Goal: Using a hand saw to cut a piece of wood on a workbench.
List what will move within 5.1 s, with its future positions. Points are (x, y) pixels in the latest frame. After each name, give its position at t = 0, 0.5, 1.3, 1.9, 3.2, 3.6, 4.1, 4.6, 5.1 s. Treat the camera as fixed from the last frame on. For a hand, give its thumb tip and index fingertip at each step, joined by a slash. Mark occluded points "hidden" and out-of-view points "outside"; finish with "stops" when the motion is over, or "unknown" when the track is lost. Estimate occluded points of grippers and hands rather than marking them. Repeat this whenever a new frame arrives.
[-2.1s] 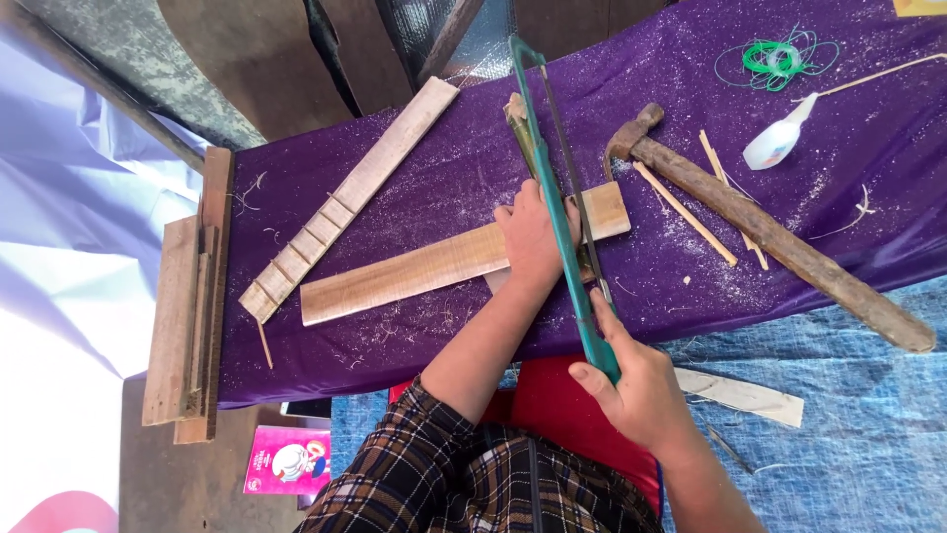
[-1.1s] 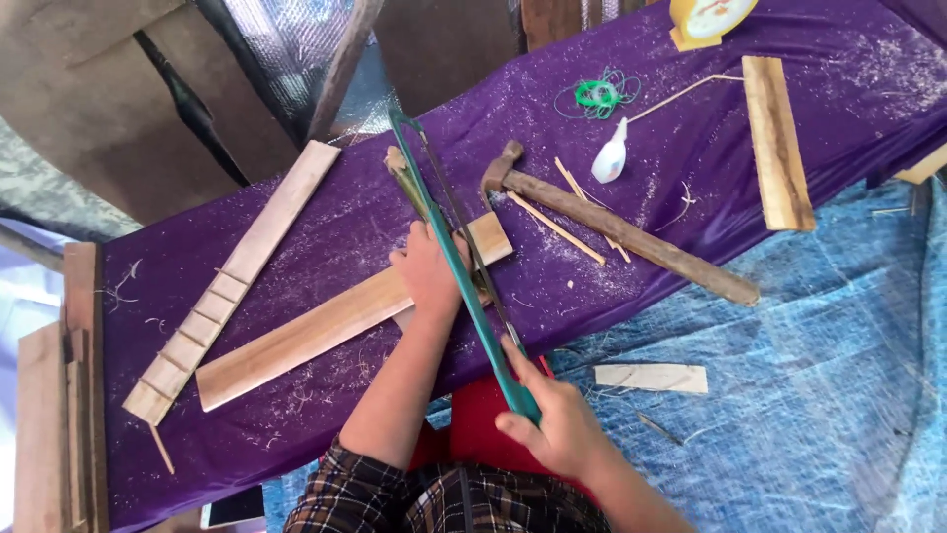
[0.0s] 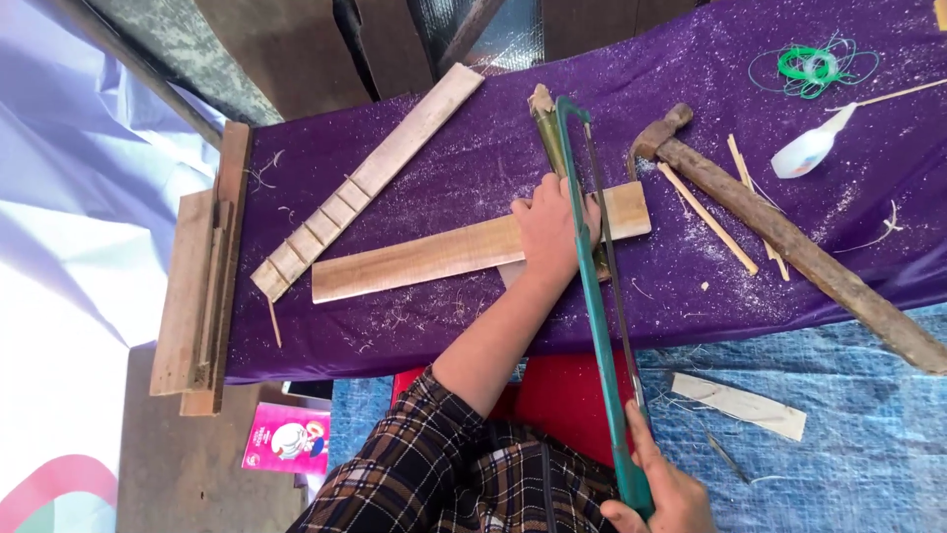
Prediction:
teal hacksaw: (599, 303) (581, 203) (581, 215) (594, 271) (579, 195) (597, 285) (586, 191) (589, 250) (583, 219)
right hand: (608, 497)/(635, 404) (583, 353)/(606, 285) (574, 370)/(603, 301) (592, 443)/(620, 363) (581, 358)/(606, 293) (602, 474)/(625, 386) (590, 342)/(608, 279) (592, 420)/(616, 344) (590, 383)/(612, 313)

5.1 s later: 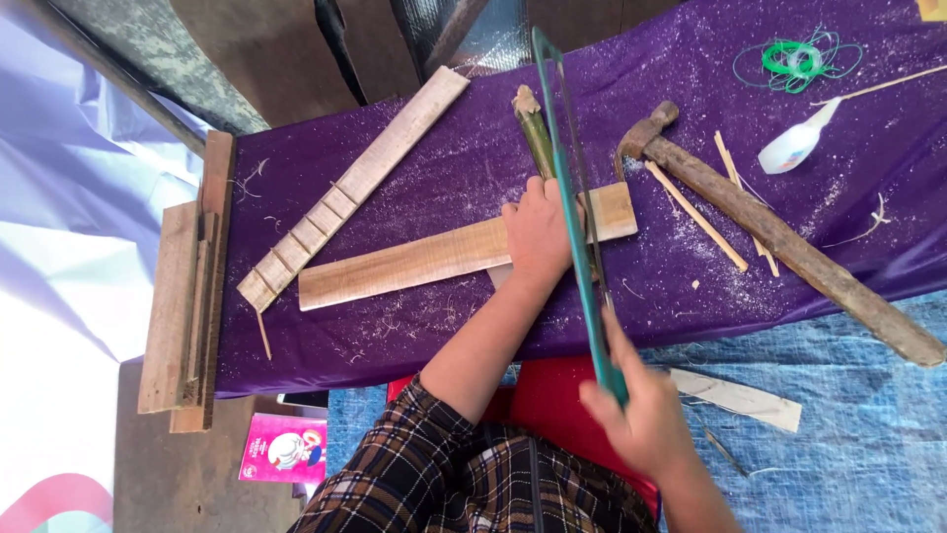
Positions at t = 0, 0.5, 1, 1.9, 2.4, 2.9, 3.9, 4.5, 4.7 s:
teal hacksaw: (576, 219) (569, 205) (569, 195) (581, 246) (591, 280) (573, 220) (582, 277) (575, 200) (569, 228)
right hand: (588, 386)/(608, 313) (572, 370)/(601, 299) (573, 374)/(601, 299) (572, 437)/(612, 356) (596, 469)/(623, 378) (579, 379)/(601, 309) (587, 462)/(613, 372) (577, 358)/(602, 287) (574, 395)/(600, 337)

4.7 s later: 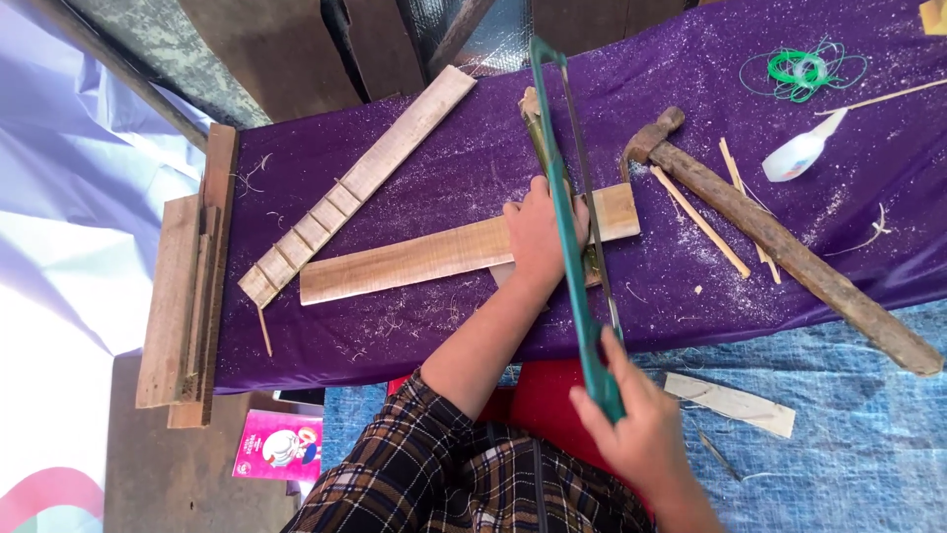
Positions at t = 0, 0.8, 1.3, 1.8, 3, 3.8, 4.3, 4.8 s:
teal hacksaw: (574, 230) (595, 297) (582, 255) (576, 237) (580, 232) (584, 210) (575, 233) (581, 261)
right hand: (576, 396)/(603, 339) (596, 482)/(622, 411) (593, 435)/(609, 363) (579, 406)/(601, 338) (581, 395)/(601, 329) (570, 366)/(598, 300) (576, 394)/(600, 325) (588, 436)/(609, 357)

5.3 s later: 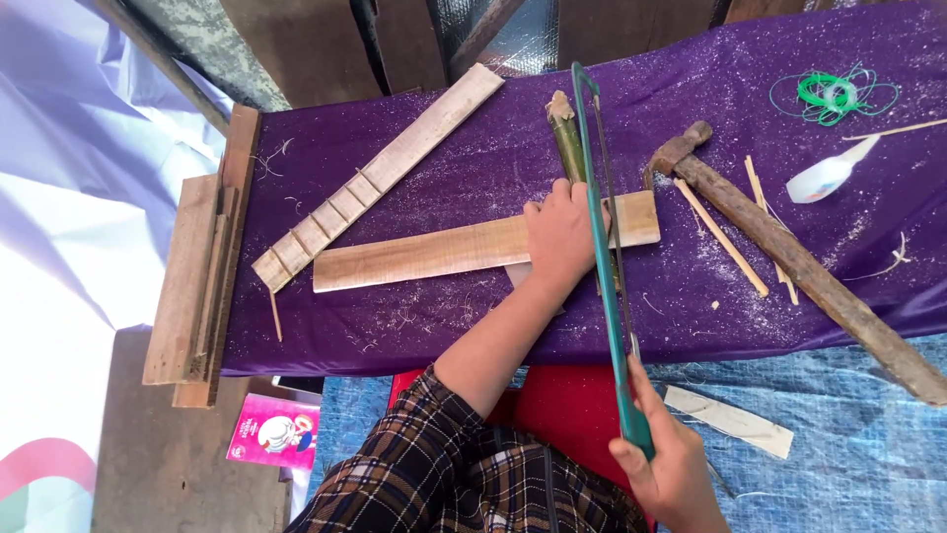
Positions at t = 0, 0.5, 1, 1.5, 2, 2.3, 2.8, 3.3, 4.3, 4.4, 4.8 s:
teal hacksaw: (608, 259) (601, 253) (599, 251) (603, 251) (603, 251) (606, 251) (607, 251) (607, 250) (609, 288) (612, 308) (618, 266)
right hand: (619, 443)/(636, 363) (586, 429)/(624, 351) (584, 425)/(621, 348) (588, 425)/(623, 348) (590, 423)/(623, 348) (593, 421)/(625, 346) (595, 421)/(626, 346) (594, 421)/(626, 346) (619, 489)/(633, 393) (624, 517)/(641, 415) (643, 436)/(642, 363)

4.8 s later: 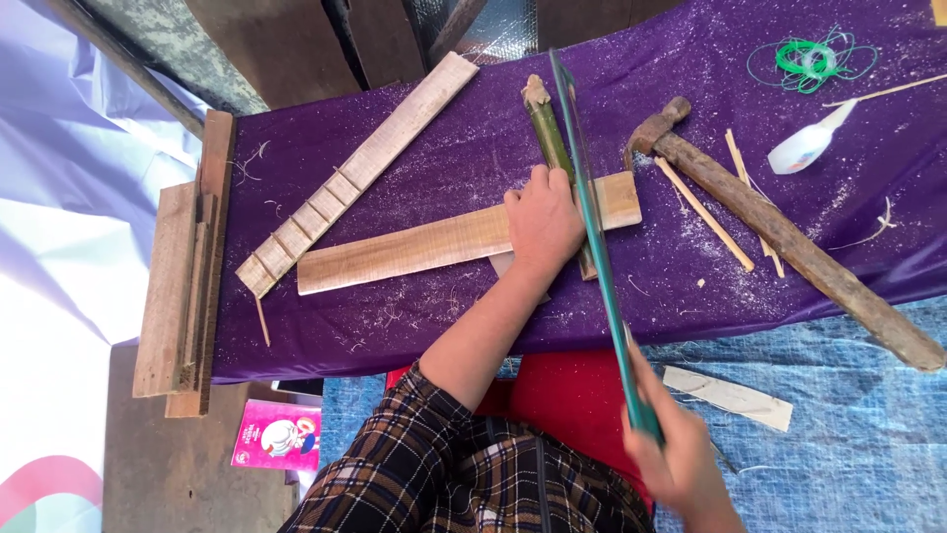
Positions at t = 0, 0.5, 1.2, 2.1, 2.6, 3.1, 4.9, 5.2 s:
teal hacksaw: (599, 249) (605, 237) (575, 146) (577, 164) (593, 155) (604, 158) hidden (672, 165)
long plain wooden plank: (469, 235) (467, 236) (465, 238) (469, 235) (450, 229) stops
left hand: (576, 183)/(564, 198) (574, 186)/(562, 198) (573, 183)/(562, 198) (566, 188)/(563, 199) (554, 392)/(557, 390) (523, 366)/(528, 359) unknown
right hand: (631, 418)/(629, 345) (638, 410)/(632, 336) (594, 289)/(600, 230) (599, 313)/(608, 253) (629, 305)/(626, 246) (638, 298)/(633, 250) unknown

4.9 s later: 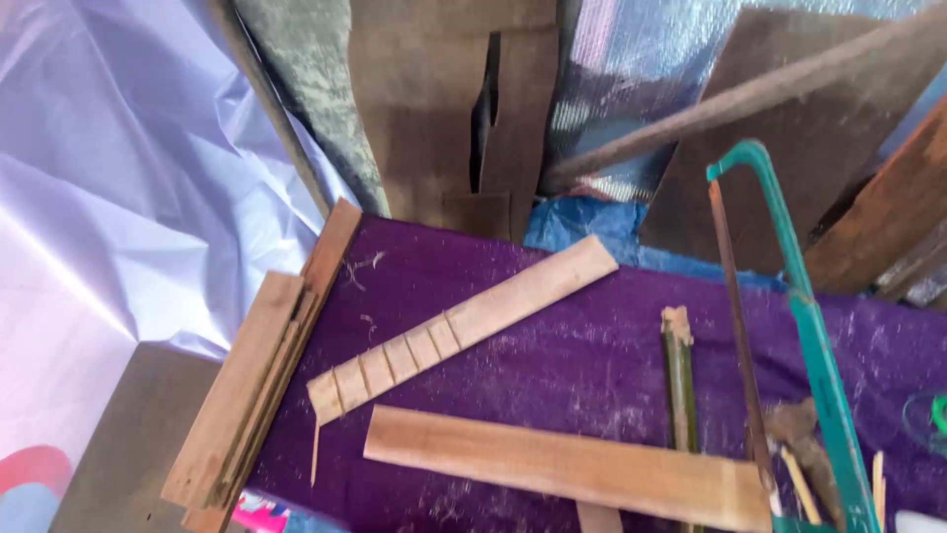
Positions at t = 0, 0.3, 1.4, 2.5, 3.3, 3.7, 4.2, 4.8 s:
teal hacksaw: hidden (781, 412) outside outside outside outside outside (764, 519)
long plain wooden plank: (562, 465) (562, 465) (570, 483) stops

